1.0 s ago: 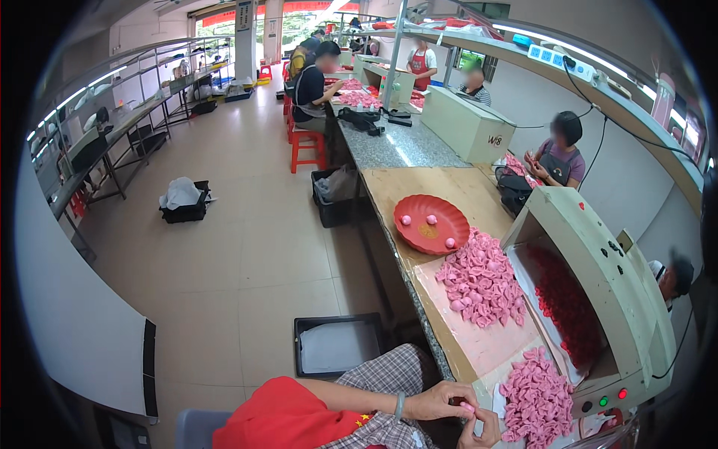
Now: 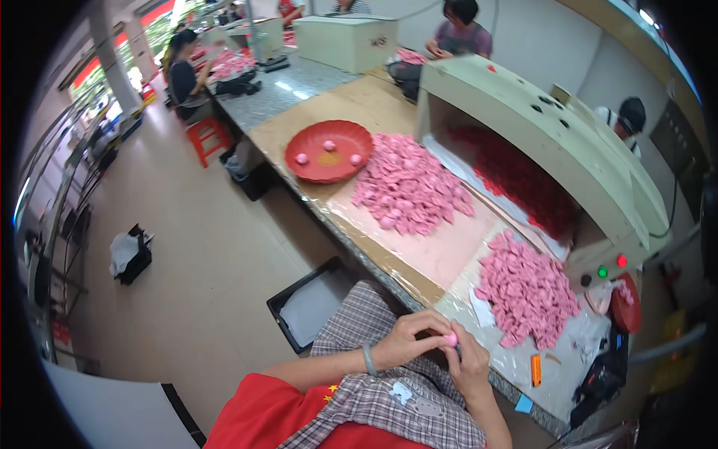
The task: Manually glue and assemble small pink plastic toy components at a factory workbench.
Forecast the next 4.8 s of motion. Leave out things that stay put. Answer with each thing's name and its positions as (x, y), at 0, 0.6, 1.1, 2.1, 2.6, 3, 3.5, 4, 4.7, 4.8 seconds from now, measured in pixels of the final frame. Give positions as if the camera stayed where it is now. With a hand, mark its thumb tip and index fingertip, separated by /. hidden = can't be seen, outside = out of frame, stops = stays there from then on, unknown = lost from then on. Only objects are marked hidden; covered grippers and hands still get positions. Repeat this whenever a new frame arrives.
right hand: (446, 345)/(456, 322) (445, 344)/(460, 320) (442, 345)/(459, 320) (440, 346)/(457, 321) (459, 338)/(468, 332) (462, 338)/(471, 332) (461, 341)/(469, 336) stops

